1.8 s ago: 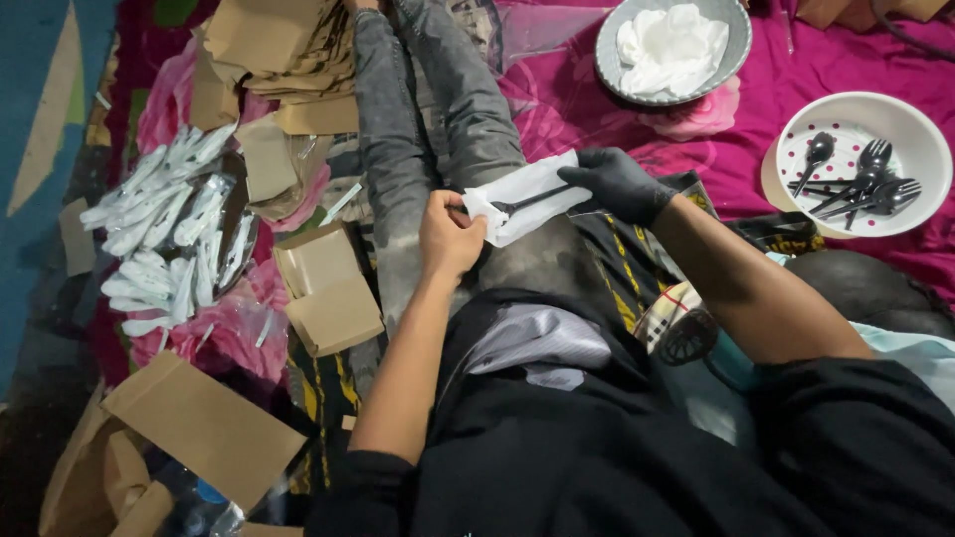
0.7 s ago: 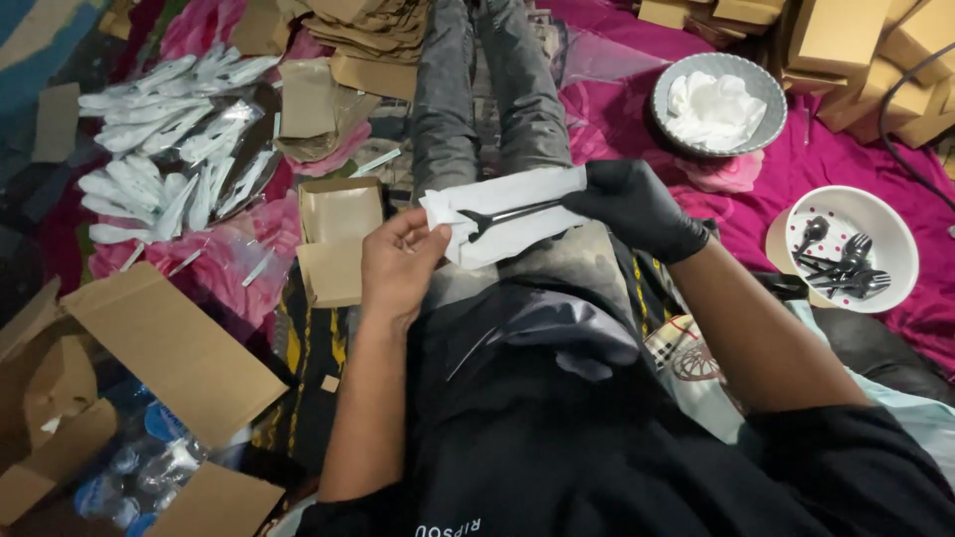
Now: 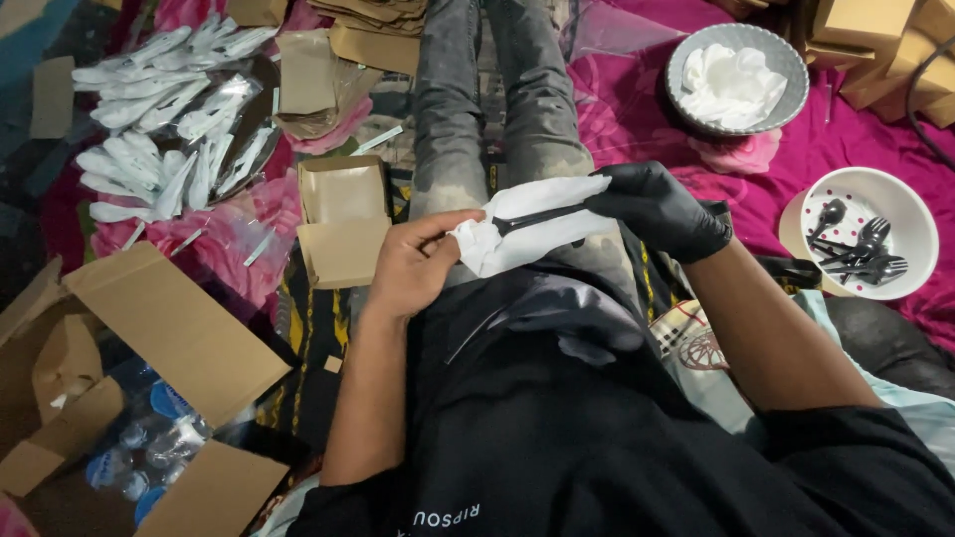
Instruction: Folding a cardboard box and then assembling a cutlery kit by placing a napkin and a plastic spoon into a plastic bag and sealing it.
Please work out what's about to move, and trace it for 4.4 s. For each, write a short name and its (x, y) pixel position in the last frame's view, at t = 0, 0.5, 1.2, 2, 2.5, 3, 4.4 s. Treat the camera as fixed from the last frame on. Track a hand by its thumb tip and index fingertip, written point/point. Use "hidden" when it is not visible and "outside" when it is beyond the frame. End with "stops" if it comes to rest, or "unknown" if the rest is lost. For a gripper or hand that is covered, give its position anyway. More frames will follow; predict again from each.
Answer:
white paper napkin: (534, 222) (536, 241) (528, 240) (525, 215) (515, 211) (512, 215) (498, 234)
black plastic spoon: (537, 216) (531, 234) (522, 229) hidden hidden hidden hidden
left hand: (457, 234)/(476, 211) (457, 247)/(487, 232) (476, 277)/(480, 239) (490, 239)/(476, 223) (480, 227)/(477, 217) (474, 224)/(474, 217) (460, 237)/(474, 225)
right hand: (585, 206)/(580, 192) (587, 221)/(576, 208) (603, 250)/(576, 212) (554, 221)/(562, 194) (543, 197)/(549, 187) (543, 203)/(555, 199) (546, 222)/(534, 220)

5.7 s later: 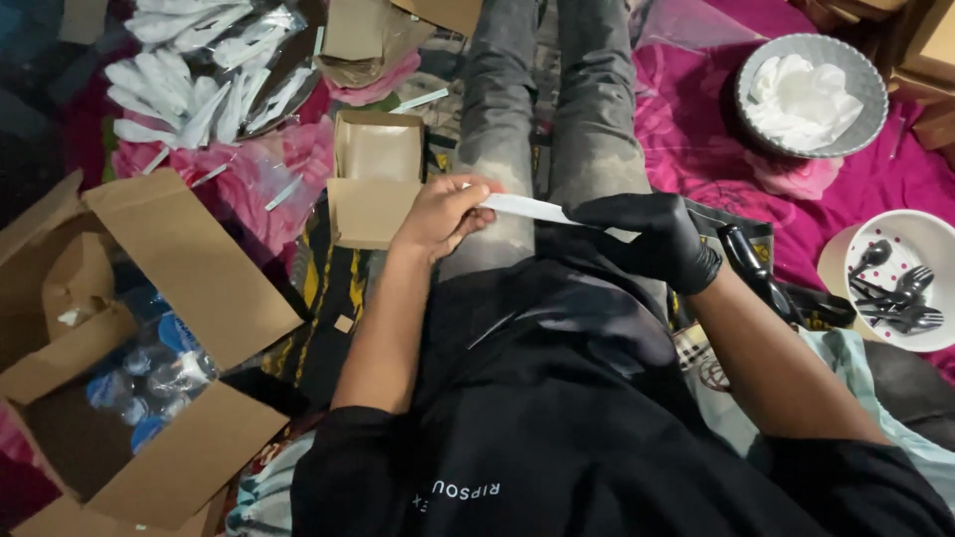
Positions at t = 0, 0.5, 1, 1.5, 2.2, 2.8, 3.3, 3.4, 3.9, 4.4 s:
white paper napkin: (537, 210) (530, 143) (517, 103) (489, 90) (458, 99) (458, 102) (478, 101) (480, 99) (533, 97) (648, 136)
left hand: (486, 191)/(499, 188) (493, 136)/(508, 124) (481, 104)/(480, 71) (456, 90)/(457, 71) (431, 105)/(427, 86) (426, 101)/(425, 88) (312, 192)/(301, 203) (312, 200)/(307, 206) (286, 216)/(288, 203) (290, 223)/(300, 209)
right hand: (574, 235)/(571, 223) (581, 156)/(582, 141) (572, 114)/(578, 92) (543, 85)/(548, 78) (505, 90)/(508, 83) (509, 90)/(512, 82) (527, 101)/(528, 91) (529, 98)/(528, 86) (587, 104)/(593, 91) (717, 158)/(725, 150)

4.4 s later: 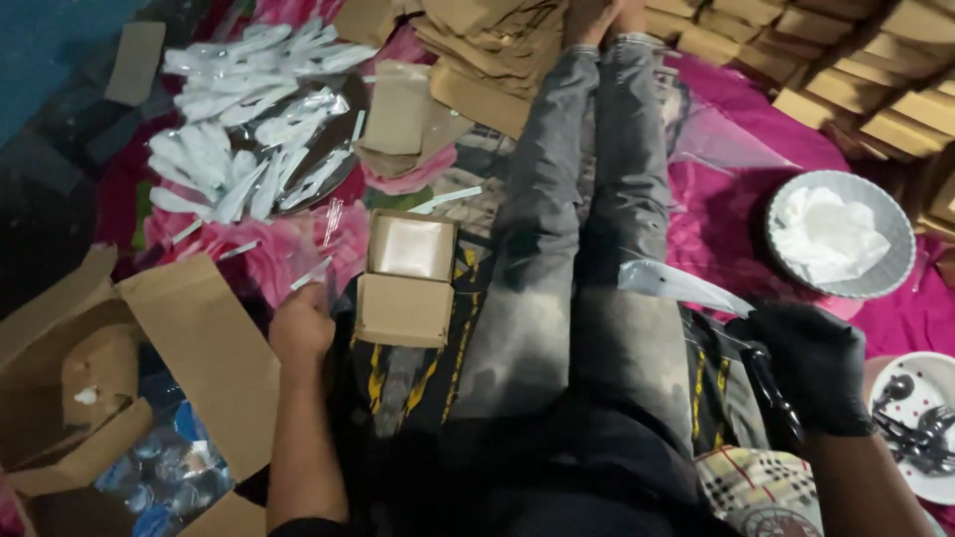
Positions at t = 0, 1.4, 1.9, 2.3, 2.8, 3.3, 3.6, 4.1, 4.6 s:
white paper napkin: (682, 285) (721, 332) (693, 340) (665, 343) (660, 346) (676, 332) (674, 329) (678, 335) (666, 327)
clear plastic bag: (318, 251) (343, 295) (426, 283) (454, 290) (522, 292) (546, 296) (558, 300) (578, 315) (578, 305)
left hand: (315, 315)/(326, 299) (349, 312)/(338, 309) (437, 302)/(432, 302) (483, 315)/(461, 289) (558, 340)/(529, 300) (578, 355)/(558, 318) (589, 356)/(571, 316) (607, 368)/(593, 332) (620, 372)/(600, 321)
right hand: (752, 323)/(760, 316) (799, 377)/(811, 368) (771, 374)/(774, 371) (742, 382)/(757, 371) (746, 405)/(760, 392) (759, 389)/(773, 374) (755, 387)/(773, 375) (749, 388)/(769, 374) (742, 386)/(766, 378)

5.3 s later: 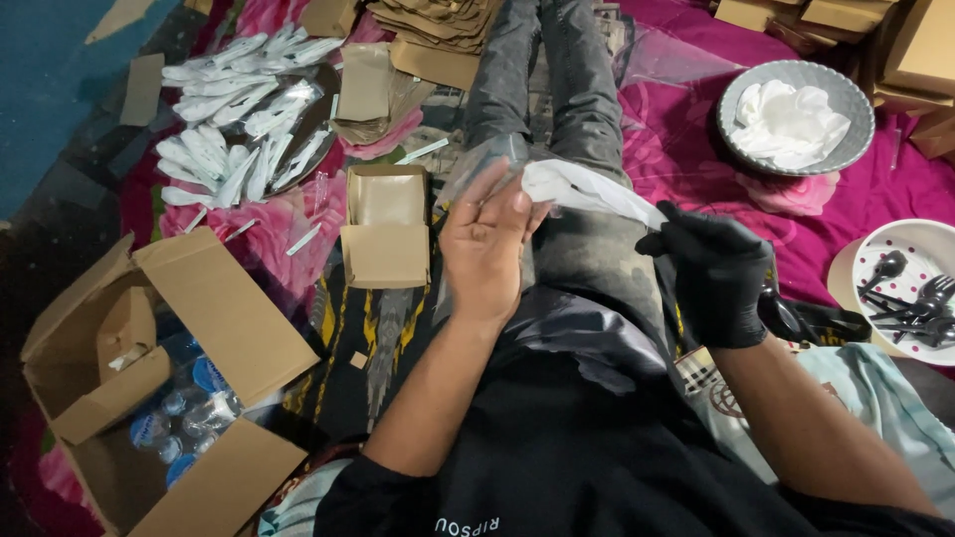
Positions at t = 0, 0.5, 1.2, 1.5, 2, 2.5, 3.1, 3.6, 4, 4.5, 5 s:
white paper napkin: (591, 189) (571, 204) (560, 190) (542, 185) (543, 189) (544, 191) (545, 197) (539, 211) (533, 211) (537, 203) (474, 165)
clear plastic bag: (504, 167) (551, 190) (554, 185) (536, 179) (531, 181) (538, 184) (540, 191) (535, 204) (539, 210) (545, 202) (480, 165)
left hand: (524, 197)/(503, 162) (555, 206)/(544, 187) (575, 212)/(567, 192) (552, 203)/(547, 182) (570, 213)/(568, 199) (579, 219)/(567, 199) (593, 231)/(578, 223) (576, 221)/(584, 203) (590, 227)/(598, 209) (598, 223)/(607, 213) (514, 170)/(523, 171)
right hand: (653, 236)/(668, 225) (640, 240)/(644, 227) (619, 237)/(634, 211) (608, 241)/(618, 228) (616, 239)/(625, 229) (612, 238)/(625, 225) (622, 235)/(628, 239) (625, 235)/(627, 245) (614, 246)/(623, 252) (615, 235)/(633, 230) (586, 233)/(589, 206)

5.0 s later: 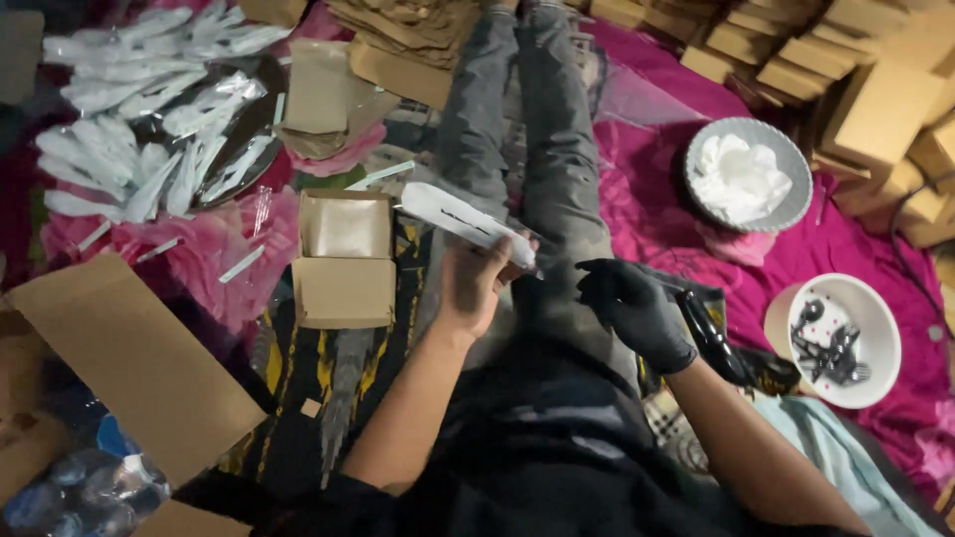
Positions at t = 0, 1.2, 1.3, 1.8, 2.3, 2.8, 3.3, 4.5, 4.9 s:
white paper napkin: (466, 222) (235, 196) (242, 192) (318, 141) (367, 137) (378, 138) (378, 137) (385, 141) (388, 146)
clear plastic bag: (472, 222) (250, 190) (255, 185) (330, 139) (378, 133) (388, 134) (387, 133) (393, 139) (399, 144)
paper-wrapped toothpick: (386, 173) (390, 173) (404, 157) (461, 171) (460, 152) (457, 152) (445, 160) (438, 156) (443, 146)
left hand: (511, 233)/(516, 230) (275, 195)/(259, 192) (288, 187)/(268, 182) (373, 149)/(352, 134) (420, 155)/(401, 137) (428, 154)/(410, 147) (434, 154)/(415, 134) (448, 159)/(431, 136) (448, 160)/(439, 155)
right hand: (576, 296)/(580, 269) (440, 171)/(439, 174) (429, 164)/(429, 167) (506, 179)/(498, 171) (497, 172)/(494, 154) (492, 169)/(496, 134) (473, 178)/(486, 124) (475, 172)/(476, 124) (479, 156)/(485, 119)

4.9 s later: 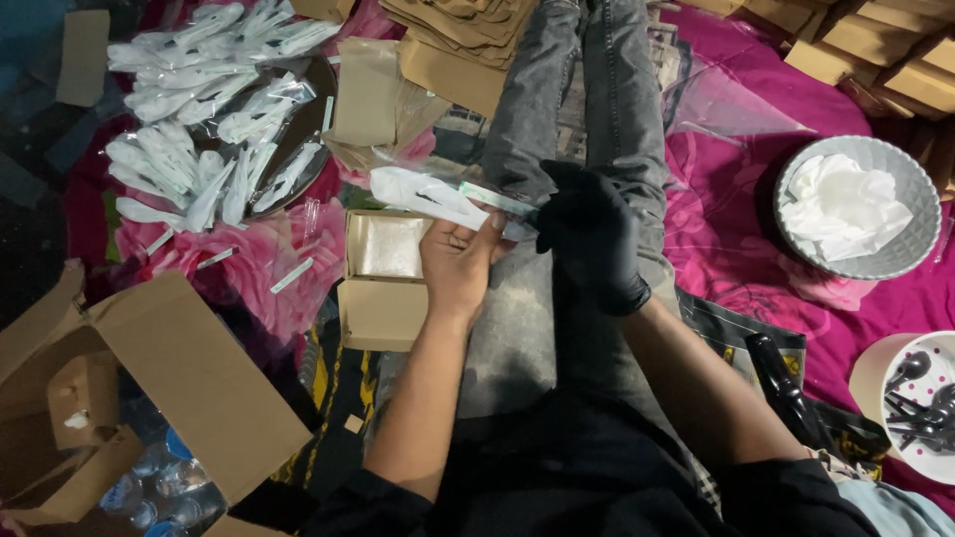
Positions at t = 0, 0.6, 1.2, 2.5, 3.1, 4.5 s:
white paper napkin: (436, 198) (440, 205) (451, 207) (461, 211) (473, 211) (444, 223)
clear plastic bag: (448, 195) (450, 201) (461, 204) (471, 209) (483, 209) (450, 221)
paper-wrapped toothpick: (495, 200) (490, 202) (493, 205) (478, 200) (481, 200) (448, 212)
left hand: (500, 215)/(490, 207) (501, 217)/(488, 214) (515, 223)/(501, 213) (495, 216)/(479, 208) (505, 222)/(492, 213) (472, 215)/(463, 218)
right hand: (535, 213)/(544, 172) (526, 210)/(551, 166) (528, 219)/(544, 195) (529, 238)/(539, 217) (538, 227)/(550, 201) (525, 246)/(525, 200)

